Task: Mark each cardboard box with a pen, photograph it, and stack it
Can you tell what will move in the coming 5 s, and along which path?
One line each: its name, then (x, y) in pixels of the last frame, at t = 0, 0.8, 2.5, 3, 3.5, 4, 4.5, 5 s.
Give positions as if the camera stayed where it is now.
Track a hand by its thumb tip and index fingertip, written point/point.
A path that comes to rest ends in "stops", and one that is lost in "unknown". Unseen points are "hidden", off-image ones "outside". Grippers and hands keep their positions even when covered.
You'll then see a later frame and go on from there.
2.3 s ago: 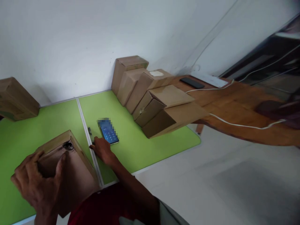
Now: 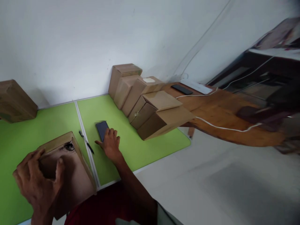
cardboard box with a small corner hole: (68, 172) (70, 173) (69, 173) (54, 178) (42, 149) (12, 139) hidden hidden
flat cardboard box with a round hole: (165, 123) (165, 123) (165, 123) (165, 123) (165, 123) (165, 123) (165, 123) (156, 120)
smartphone: (103, 131) (102, 154) (102, 138) stops
left hand: (60, 158)/(40, 150) (73, 160)/(45, 145) (68, 165)/(32, 148) unknown
right hand: (96, 141)/(103, 133) (106, 165)/(97, 151) (93, 150)/(95, 137) (80, 173)/(71, 145) (53, 167)/(59, 139) (22, 155)/(28, 131) (84, 131)/(84, 121) (192, 118)/(168, 113)

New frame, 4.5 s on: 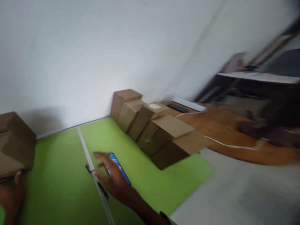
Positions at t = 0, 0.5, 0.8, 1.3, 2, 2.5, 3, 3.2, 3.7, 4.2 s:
flat cardboard box with a round hole: (180, 150) (171, 147) (153, 157) (113, 195) outside (58, 210) (73, 221) outside outside outside
right hand: (97, 172)/(96, 156) (220, 149)/(184, 139) (178, 176)/(167, 157) (179, 213)/(144, 167) outside/(85, 205) outside/(77, 180) (84, 211)/(83, 194) (76, 207)/(91, 165) outside/(78, 175) (100, 186)/(98, 183)

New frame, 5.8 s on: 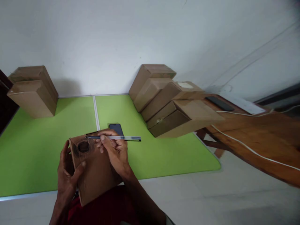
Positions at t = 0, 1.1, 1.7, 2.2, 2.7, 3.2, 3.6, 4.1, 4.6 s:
flat cardboard box with a round hole: (95, 167) (79, 160) (69, 165) (79, 161) (77, 154) (101, 146) (102, 148) (83, 155) (82, 156)
black and grey pen: (114, 137) (105, 136) stops
smartphone: (116, 130) (116, 130) (116, 130) (116, 132) (126, 143) (89, 162) (90, 161) (117, 135) (120, 135)
left hand: (85, 158)/(69, 141) (56, 163)/(58, 153) (36, 161)/(51, 154) (70, 170)/(63, 160) (71, 165)/(63, 156) (85, 170)/(78, 156) (84, 171)/(77, 156) (77, 168)/(71, 160) (72, 164)/(68, 158)
right hand: (99, 136)/(97, 137) (93, 167)/(94, 148) (81, 177)/(82, 151) (110, 141)/(120, 135) (122, 143)/(128, 144) (89, 169)/(84, 157) (90, 166)/(85, 156) (119, 134)/(119, 138) (123, 136)/(123, 135)

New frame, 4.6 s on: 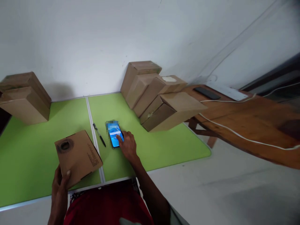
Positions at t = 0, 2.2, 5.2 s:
flat cardboard box with a round hole: (78, 158) hidden (27, 118)
taped cardboard box with a torn edge: (171, 111) hidden (85, 151)

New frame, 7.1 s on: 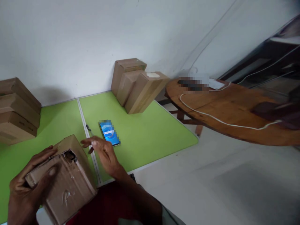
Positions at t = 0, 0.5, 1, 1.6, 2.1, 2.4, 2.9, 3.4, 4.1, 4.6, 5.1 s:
black and grey pen: (89, 129) (89, 129) (89, 129) (88, 138) (86, 149) (98, 142) hidden (73, 166) (102, 139) (86, 134) (86, 141)
left hand: (59, 162)/(55, 154) (59, 168)/(55, 158) (66, 164)/(55, 161) (55, 160)/(53, 156) (47, 162)/(53, 156) (47, 164)/(53, 158) (46, 161)/(53, 155) (46, 162)/(53, 155) (45, 162)/(52, 156) (48, 158)/(50, 155) (49, 160)/(50, 156)
right hand: (88, 141)/(78, 138) (77, 144)/(74, 140) (87, 141)/(80, 139) (89, 136)/(88, 139) (91, 148)/(85, 147) (102, 139)/(102, 140) (106, 156)/(108, 147) (76, 162)/(69, 156) (95, 132)/(93, 140) (86, 140)/(89, 140) (105, 144)/(113, 136)

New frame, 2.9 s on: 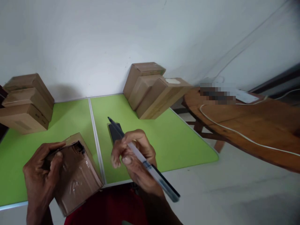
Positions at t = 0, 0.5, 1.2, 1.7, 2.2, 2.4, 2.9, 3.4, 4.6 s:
taped cardboard box with a torn edge: (76, 174) (77, 173) (77, 175) (76, 171) (76, 172) (77, 174) (72, 179) hidden hidden
black and grey pen: hidden (107, 155) (136, 133) (96, 131) (97, 138) stops
smartphone: (115, 133) (115, 133) (115, 133) (115, 133) (119, 133) (119, 137) (115, 177) (97, 185) (120, 135)
right hand: (123, 154)/(123, 146) (88, 156)/(82, 150) (108, 130)/(104, 137) (94, 137)/(97, 138) (112, 145)/(121, 137) (114, 144)/(119, 142) (113, 201)/(100, 157) (99, 209)/(90, 173) (100, 160)/(106, 139)

